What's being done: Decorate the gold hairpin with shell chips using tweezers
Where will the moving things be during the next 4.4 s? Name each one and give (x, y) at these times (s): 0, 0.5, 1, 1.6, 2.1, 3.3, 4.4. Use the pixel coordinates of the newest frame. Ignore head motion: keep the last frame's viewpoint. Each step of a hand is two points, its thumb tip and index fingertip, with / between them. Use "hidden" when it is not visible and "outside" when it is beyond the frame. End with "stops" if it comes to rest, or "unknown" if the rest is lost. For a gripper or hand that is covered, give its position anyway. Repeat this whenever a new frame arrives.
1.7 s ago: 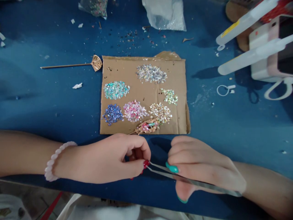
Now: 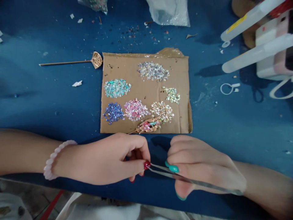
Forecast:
metal tweezers: (195, 182) (193, 181) (194, 181) (195, 181) (195, 184) (197, 185) (204, 173)
right hand: (174, 192)/(176, 178) (178, 195)/(176, 177) (177, 197)/(176, 177) (178, 195)/(178, 177) (178, 195)/(177, 177) (187, 204)/(180, 180) (187, 182)/(183, 172)

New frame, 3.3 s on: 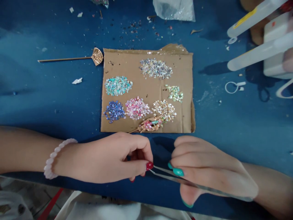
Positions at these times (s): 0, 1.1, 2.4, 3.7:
metal tweezers: (200, 186) (208, 175) (199, 165) (208, 168)
left hand: (145, 166)/(146, 171) (148, 163)/(147, 168) (143, 168)/(147, 166) (149, 164)/(168, 157)
right hand: (190, 206)/(182, 181) (190, 183)/(186, 173) (182, 160)/(183, 164) (185, 161)/(186, 164)

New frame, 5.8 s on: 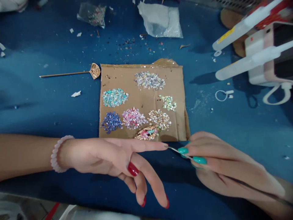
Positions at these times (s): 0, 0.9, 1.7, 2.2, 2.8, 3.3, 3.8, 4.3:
metal tweezers: (229, 178) (212, 153) (194, 166) (181, 165) (184, 167) (187, 161) (186, 162) (188, 165)
left hand: (137, 174)/(173, 149) (142, 191)/(169, 182) (146, 200)/(160, 205) (145, 198)/(159, 203) (145, 196)/(158, 204) (145, 193)/(158, 204) (147, 193)/(158, 199) (148, 194)/(157, 201)
right hand: (191, 160)/(196, 170) (184, 146)/(186, 152) (173, 152)/(170, 155) (171, 152)/(166, 156) (168, 155)/(165, 157) (169, 156)/(168, 152) (168, 157)/(168, 153) (171, 161)/(170, 156)

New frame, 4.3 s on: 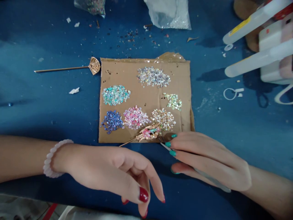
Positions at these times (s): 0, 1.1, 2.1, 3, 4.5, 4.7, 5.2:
metal tweezers: (195, 169) (213, 175) (200, 185) (199, 189) (215, 219) (218, 218) (213, 181)
left hand: (151, 202)/(161, 209) (150, 167)/(159, 186) (150, 173)/(152, 190) (149, 177)/(152, 195) (150, 184)/(153, 194) (151, 182)/(153, 193) (157, 183)/(153, 192)
right hand: (176, 164)/(174, 158) (218, 207)/(189, 173) outside/(177, 187) outside/(177, 190) outside/(183, 209) outside/(186, 209) (264, 191)/(201, 177)

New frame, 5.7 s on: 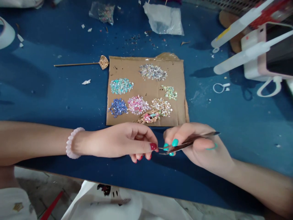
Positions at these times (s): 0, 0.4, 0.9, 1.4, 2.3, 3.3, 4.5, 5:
metal tweezers: (188, 142) (187, 144) (186, 145) (186, 146) (186, 147) (185, 149) (185, 149) (198, 146)
left hand: (156, 148)/(155, 153) (154, 150)/(153, 154) (154, 150)/(152, 154) (151, 150)/(152, 154) (151, 153)/(151, 156) (150, 155)/(151, 159) (150, 156)/(150, 158) (151, 147)/(151, 152)
right hand: (208, 150)/(177, 145) (201, 152)/(174, 146) (200, 153)/(173, 146) (199, 156)/(174, 148) (201, 159)/(173, 151) (201, 163)/(171, 153) (201, 162)/(172, 154) (228, 154)/(183, 150)

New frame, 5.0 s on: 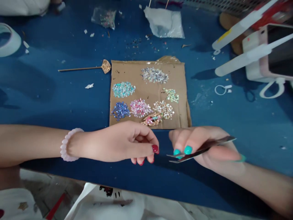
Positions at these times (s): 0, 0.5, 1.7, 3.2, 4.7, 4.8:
metal tweezers: (202, 150) (183, 94) (176, 98) (176, 103) (172, 101) (172, 101)
left hand: (155, 151)/(155, 155) (134, 97)/(140, 100) (132, 94)/(137, 96) (133, 97)/(132, 101) (134, 96)/(135, 100) (133, 96)/(135, 99)
right hand: (232, 159)/(187, 153) (183, 88)/(173, 95) (159, 100)/(160, 98) (157, 104)/(158, 103) (157, 105)/(160, 101) (158, 104)/(161, 99)

